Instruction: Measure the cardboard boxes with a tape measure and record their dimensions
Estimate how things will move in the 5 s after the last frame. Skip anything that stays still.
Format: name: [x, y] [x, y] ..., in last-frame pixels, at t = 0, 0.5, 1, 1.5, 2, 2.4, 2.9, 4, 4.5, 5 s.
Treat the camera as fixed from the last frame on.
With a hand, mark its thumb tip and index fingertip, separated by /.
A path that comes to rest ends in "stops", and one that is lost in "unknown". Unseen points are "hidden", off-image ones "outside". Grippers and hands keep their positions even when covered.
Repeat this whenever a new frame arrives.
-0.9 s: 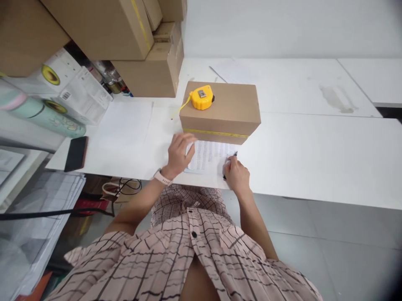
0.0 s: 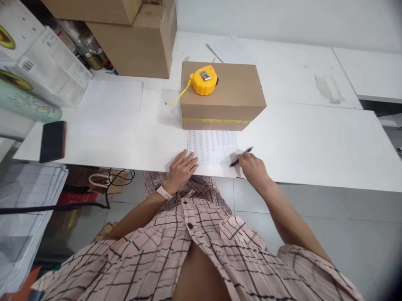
red and black pen: [241, 156] [260, 156] [238, 151] [235, 150] [235, 150] [235, 150] [234, 150] [236, 150] stops
left hand: [197, 165]/[198, 160] [200, 166]/[203, 163] [224, 177]/[221, 160] stops
right hand: [247, 163]/[240, 162] [254, 151]/[253, 152] [224, 146]/[226, 148] [222, 147]/[225, 153] stops

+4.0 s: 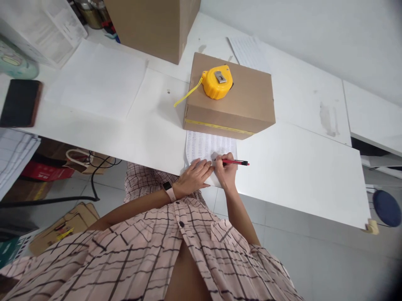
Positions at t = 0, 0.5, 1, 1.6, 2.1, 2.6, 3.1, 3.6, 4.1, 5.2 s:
yellow tape measure: [217, 82] [217, 82] [217, 82] [217, 82] [217, 82] [217, 82] [217, 82] [217, 82] [220, 75] [162, 62]
red and black pen: [231, 161] [231, 161] [233, 161] [233, 161] [233, 160] [233, 161] [237, 164] [223, 161] stops
left hand: [210, 185]/[213, 167] [210, 185]/[213, 167] [210, 185]/[213, 167] [211, 185]/[212, 167] [211, 185]/[213, 166] [211, 185]/[213, 166] [210, 185]/[212, 167] [207, 171]/[206, 162] [224, 96]/[218, 55] [165, 42]/[166, 55]
right hand: [218, 156]/[221, 162] [218, 155]/[220, 162] [220, 156]/[223, 162] [220, 156]/[223, 162] [219, 156]/[222, 162] [219, 156]/[223, 162] [232, 155]/[231, 153] [230, 160]/[229, 146] [245, 160]/[245, 151] [274, 97]/[279, 97]

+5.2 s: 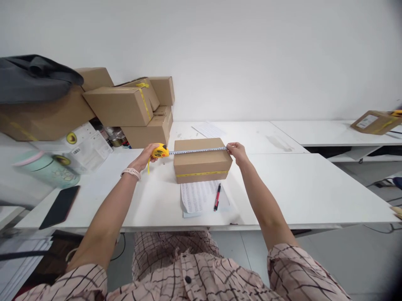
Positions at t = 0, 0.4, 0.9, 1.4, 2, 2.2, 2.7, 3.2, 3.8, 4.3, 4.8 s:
cardboard box with yellow tape: [202, 161] [202, 161] [202, 161] [202, 161] [202, 161] [202, 161] [202, 161] [202, 161] [197, 151] [194, 145] [193, 145]
yellow tape measure: [160, 151] [163, 151] [161, 151] [178, 168] [208, 199] [206, 189] [210, 192] [170, 184] [167, 154] [198, 191] [202, 194]
right hand: [226, 147]/[229, 146] [224, 146]/[226, 146] [220, 147]/[223, 151] [220, 147]/[224, 153] [197, 136]/[200, 140] [197, 136]/[200, 139] [197, 139]/[200, 144] [233, 142]/[227, 145] [212, 133]/[212, 138] [204, 121]/[206, 134] [200, 123]/[206, 134]

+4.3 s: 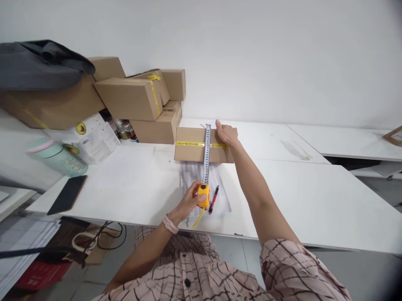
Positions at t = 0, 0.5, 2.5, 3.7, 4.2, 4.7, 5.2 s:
cardboard box with yellow tape: [202, 145] [202, 145] [202, 155] stops
yellow tape measure: [203, 196] [207, 199] hidden [195, 192] stops
red and black pen: [214, 199] [214, 199] [214, 199] [222, 200] [243, 215] [226, 210] [224, 204]
right hand: [216, 120]/[216, 133] [212, 122]/[216, 134] [220, 145]/[216, 140] [223, 202]/[220, 196] [232, 200]/[230, 205] [208, 200]/[213, 204] [208, 200]/[213, 207]

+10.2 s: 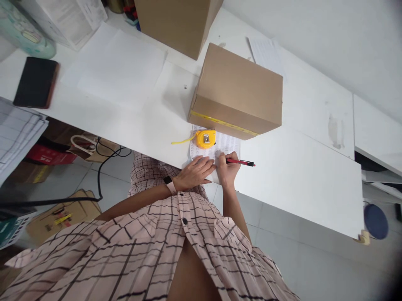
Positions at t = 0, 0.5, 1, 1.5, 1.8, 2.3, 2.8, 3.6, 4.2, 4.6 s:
yellow tape measure: [205, 139] [205, 139] [208, 139] [225, 141] [192, 55] [174, 46] [179, 48] [205, 152] [233, 169] [238, 153]
red and black pen: [238, 161] [236, 165] [245, 172] stops
left hand: [212, 183]/[215, 166] [212, 183]/[215, 167] [208, 150]/[212, 132] [230, 151]/[232, 125] [202, 56]/[196, 30] [180, 35]/[176, 33] [185, 36]/[184, 39] [217, 152]/[214, 131] [247, 161]/[237, 156] [251, 146]/[242, 145]
right hand: [222, 154]/[224, 161] [234, 155]/[232, 149] [240, 156]/[237, 146] [254, 142]/[244, 142] [314, 91]/[310, 101] [286, 95]/[284, 96] [273, 93]/[268, 97] [299, 54]/[284, 67] [250, 55]/[245, 68] [252, 55]/[245, 67]

